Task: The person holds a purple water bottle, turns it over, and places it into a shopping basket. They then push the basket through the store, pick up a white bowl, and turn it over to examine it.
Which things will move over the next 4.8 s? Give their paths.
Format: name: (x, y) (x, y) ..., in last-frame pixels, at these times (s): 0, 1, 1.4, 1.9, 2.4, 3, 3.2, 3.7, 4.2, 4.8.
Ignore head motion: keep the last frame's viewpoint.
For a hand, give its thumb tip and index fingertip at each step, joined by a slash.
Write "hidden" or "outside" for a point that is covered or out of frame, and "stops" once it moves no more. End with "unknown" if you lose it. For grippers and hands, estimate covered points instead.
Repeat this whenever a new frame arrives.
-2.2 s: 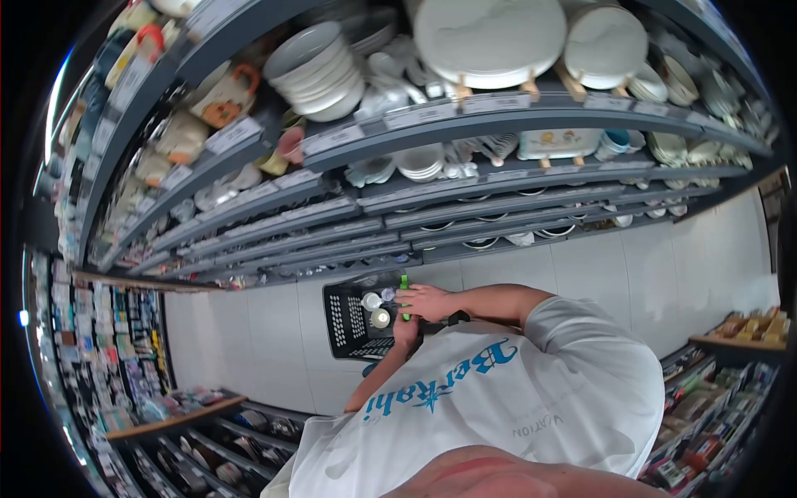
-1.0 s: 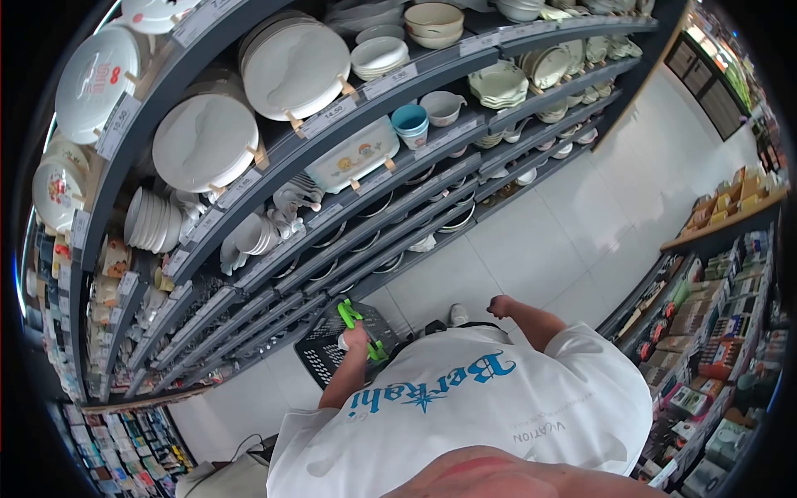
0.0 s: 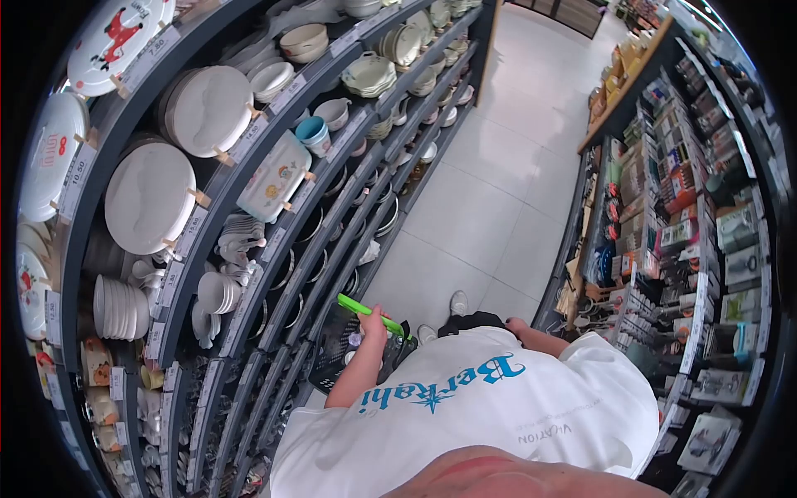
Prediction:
black shopping basket with green handle: (351, 351) (382, 330) (399, 320) (422, 304) (447, 302) (462, 307) (463, 309) (463, 316) (451, 318) (419, 314)
left hand: (379, 304)/(371, 306) (414, 288)/(397, 281) (438, 283)/(422, 273) (479, 303)/(470, 286) (487, 345)/(480, 335) (463, 369)/(456, 361) (453, 370)/(449, 366) (443, 376)/(440, 371) (434, 375)/(429, 369) (397, 372)/(397, 366)
right hand: (500, 327)/(503, 326) (519, 388)/(520, 385) (520, 398)/(522, 393) (519, 394)/(521, 391) (511, 354)/(513, 340) (481, 367)/(479, 356) (471, 372)/(469, 363) (456, 380)/(462, 374) (450, 374)/(450, 369) (415, 382)/(416, 368)

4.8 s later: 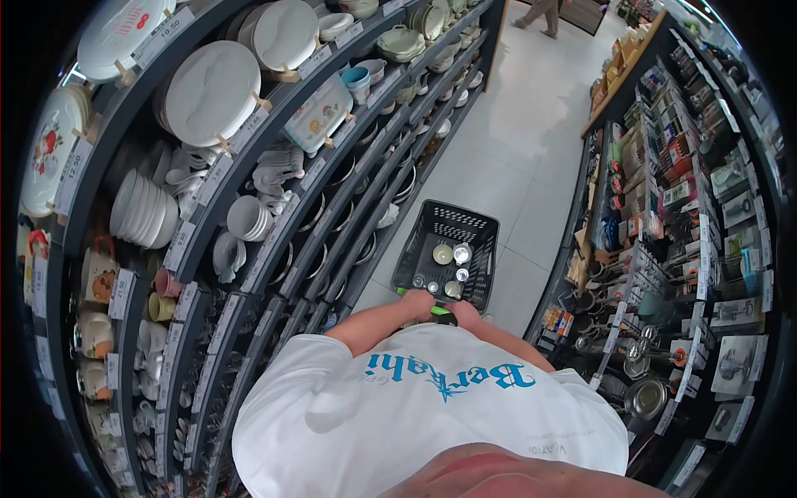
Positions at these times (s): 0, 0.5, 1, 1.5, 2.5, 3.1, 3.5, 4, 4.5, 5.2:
black shopping basket with green handle: (448, 255) (438, 250) (447, 232) (459, 209) (467, 176) (474, 175) (475, 180) (466, 192) (461, 203) (460, 205)
left hand: (426, 316)/(425, 311) (408, 308)/(407, 304) (420, 286)/(417, 284) (431, 258)/(428, 257) (444, 218)/(440, 220) (442, 212)/(437, 213) (436, 213)/(434, 212) (434, 219)/(433, 215) (439, 216)/(439, 213) (439, 213)/(440, 213)
right hand: (445, 325)/(445, 312) (422, 316)/(429, 312) (431, 294)/(438, 291) (441, 264)/(449, 264) (455, 226)/(461, 228) (451, 221)/(454, 223) (471, 197)/(473, 203) (473, 204)/(477, 204) (469, 204)/(478, 197) (473, 211)/(477, 200)

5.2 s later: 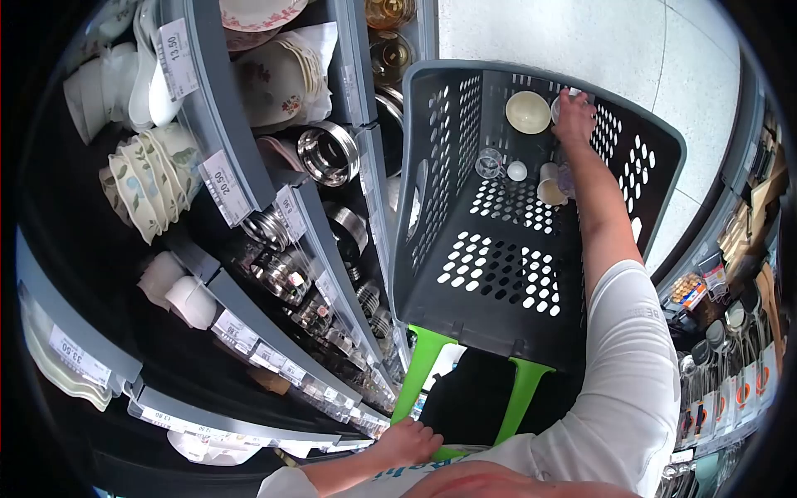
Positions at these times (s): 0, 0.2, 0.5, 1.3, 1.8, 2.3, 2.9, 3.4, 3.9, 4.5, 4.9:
black shopping basket with green handle: (523, 205) (526, 222) (524, 258) (540, 216) (566, 186) stops
white two-handled cartoon bowl: (567, 110) (560, 109) (550, 103) (575, 345) outside (277, 482) (261, 482) outside outside outside outside
left hand: (426, 447)/(429, 442) (424, 449)/(426, 443) (422, 443)/(423, 436) (440, 414)/(446, 400) outside outside outside outside outside outside outside
right hand: (563, 124)/(565, 91) (555, 127)/(563, 91) (544, 141)/(551, 88) outside unknown

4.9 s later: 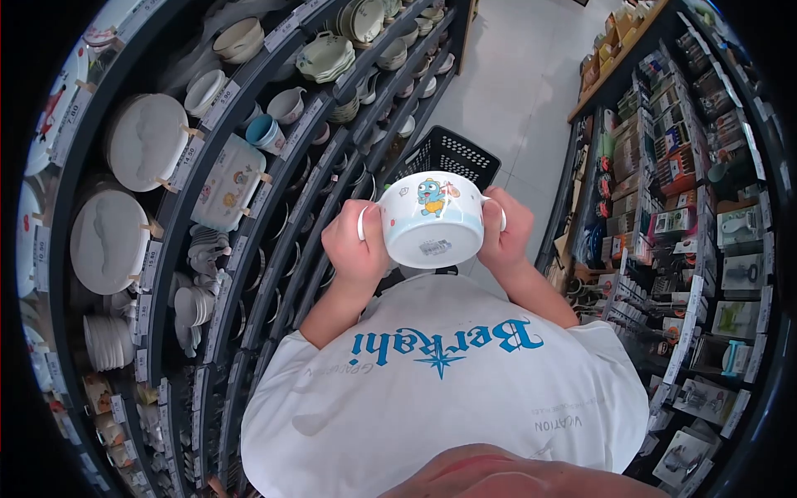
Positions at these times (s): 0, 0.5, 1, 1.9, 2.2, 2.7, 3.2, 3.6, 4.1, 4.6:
white two-handled cartoon bowl: (431, 220) (468, 241) (483, 244) (478, 251) (485, 253) (487, 260) (482, 269) (467, 274) (455, 268) (456, 253)
left hand: (374, 205)/(376, 213) (416, 225)/(416, 233) (437, 230)/(434, 236) (427, 243)/(425, 247) (436, 244)/(434, 246) (443, 246)/(436, 246) (438, 254)/(432, 253) (422, 263)/(417, 261) (408, 255)/(403, 253) (407, 235)/(405, 234)
right hand: (482, 199)/(484, 217) (516, 221)/(509, 236) (528, 225)/(521, 240) (520, 223)/(516, 237) (527, 226)/(521, 240) (530, 238)/(522, 248) (526, 251)/(520, 260) (511, 252)/(506, 260) (501, 248)/(498, 257) (502, 236)/(499, 243)

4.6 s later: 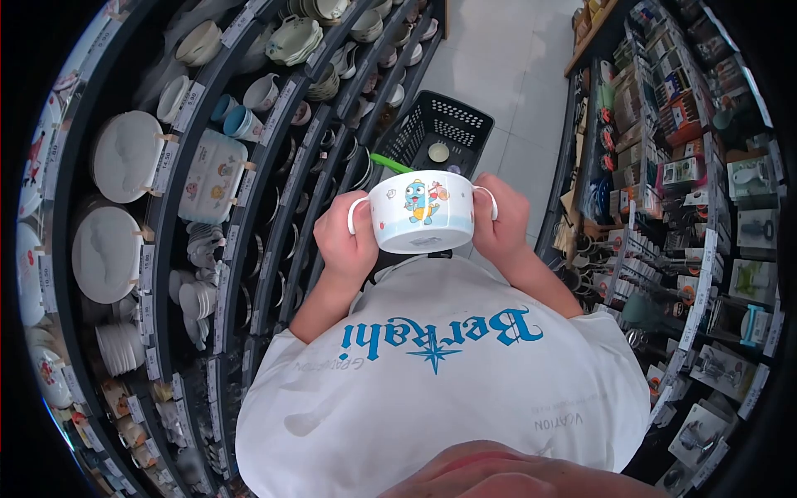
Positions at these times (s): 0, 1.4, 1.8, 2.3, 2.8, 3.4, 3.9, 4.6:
white two-handled cartoon bowl: (422, 213) (320, 161) (304, 167) (288, 179) (279, 190) (274, 200) (283, 198) (306, 200)
left hand: (366, 200)/(366, 199) (278, 159)/(279, 160) (265, 164)/(266, 165) (251, 178)/(254, 181) (244, 188)/(247, 191) (237, 200)/(242, 203) (244, 197)/(249, 198) unknown
right hand: (472, 190)/(472, 199) (361, 133)/(365, 149) (341, 141)/(349, 159) (319, 153)/(331, 169) (310, 164)/(322, 180) (303, 174)/(317, 189) (315, 172)/(325, 186) (330, 179)/(338, 194)

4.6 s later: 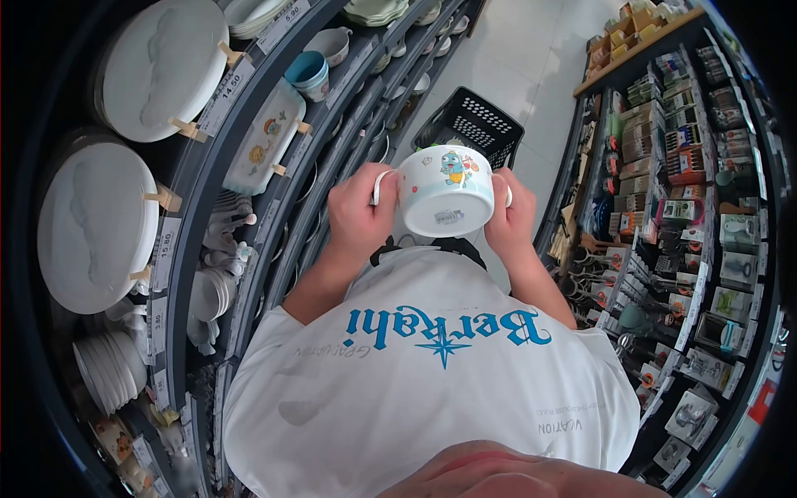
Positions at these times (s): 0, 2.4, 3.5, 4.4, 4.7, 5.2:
white two-handled cartoon bowl: (445, 192) (460, 189) (465, 194) (442, 205) (456, 215) (471, 224)
right hand: (493, 178)/(486, 193) (508, 177)/(501, 194) (513, 184)/(507, 199) (496, 194)/(482, 194) (511, 197)/(483, 199) (529, 208)/(502, 208)

